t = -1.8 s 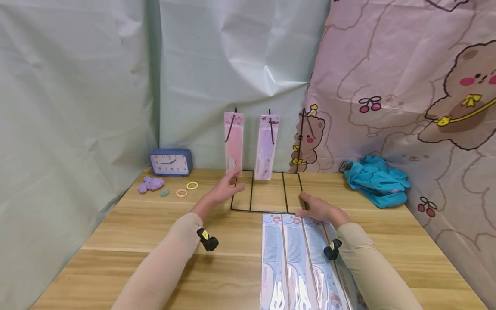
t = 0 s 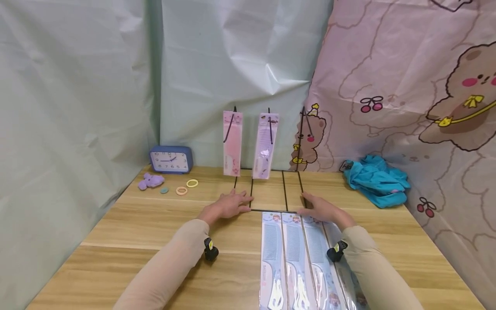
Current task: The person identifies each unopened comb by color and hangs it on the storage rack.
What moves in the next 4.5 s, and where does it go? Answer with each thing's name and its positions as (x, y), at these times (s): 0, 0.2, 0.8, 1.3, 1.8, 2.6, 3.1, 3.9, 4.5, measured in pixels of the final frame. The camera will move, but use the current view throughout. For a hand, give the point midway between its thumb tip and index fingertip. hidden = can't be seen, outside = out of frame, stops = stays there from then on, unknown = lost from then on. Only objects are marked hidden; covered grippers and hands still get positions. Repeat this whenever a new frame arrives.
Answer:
blue comb in clear packet: (346, 269) (346, 269) (344, 262) (358, 262) (368, 236) (312, 189) (309, 184) (300, 158) (296, 147)
right hand: (292, 201) (301, 203) (330, 233) (342, 243) (357, 215) (311, 177) (309, 171) (299, 152) (298, 162)

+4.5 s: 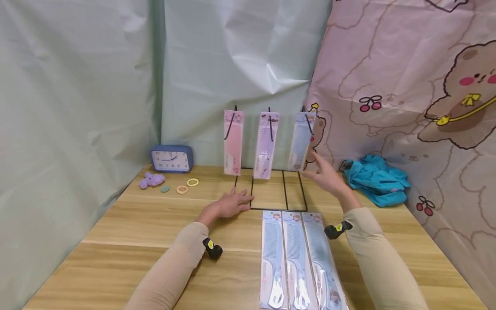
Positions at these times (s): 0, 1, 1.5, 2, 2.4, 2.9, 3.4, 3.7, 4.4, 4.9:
blue comb in clear packet: (323, 261) (323, 261) (356, 251) (357, 211) (337, 183) (314, 186) (308, 173) (305, 164) (301, 151) (299, 149)
right hand: (298, 161) (308, 226) (341, 226) (348, 192) (333, 176) (309, 178) (304, 170) (300, 163) (295, 152) (294, 150)

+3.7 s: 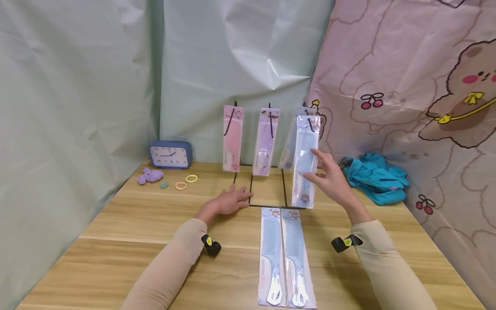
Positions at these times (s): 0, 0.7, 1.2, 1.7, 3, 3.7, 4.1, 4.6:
blue comb in clear packet: (305, 162) (302, 149) (300, 147) (299, 146) (299, 140) stops
blue comb in clear packet: (296, 256) (296, 256) (296, 256) (296, 256) (296, 256) (297, 257) (299, 257) (334, 258)
right hand: (300, 161) (295, 149) (294, 148) (295, 148) (293, 202) (286, 231) (288, 232) (318, 239)

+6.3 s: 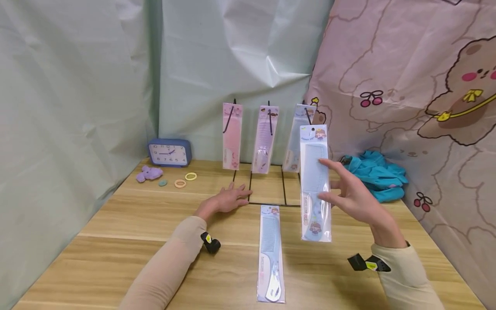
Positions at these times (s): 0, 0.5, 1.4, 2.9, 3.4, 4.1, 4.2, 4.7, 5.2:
blue comb in clear packet: (315, 183) (311, 180) (302, 150) (299, 144) (297, 139) stops
right hand: (312, 179) (307, 174) (299, 148) (294, 152) (294, 158) (292, 176) (289, 181) (281, 196) (269, 219)

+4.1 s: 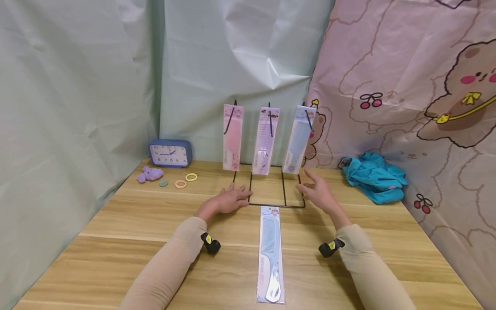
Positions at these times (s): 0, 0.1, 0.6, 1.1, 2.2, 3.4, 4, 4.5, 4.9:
blue comb in clear packet: (270, 253) (270, 253) (270, 253) (270, 253) (286, 249) (306, 184) (309, 180) (307, 180) (303, 165)
right hand: (292, 177) (289, 182) (281, 197) (269, 220) (270, 227) (306, 181) (308, 177) (306, 174) (299, 161)

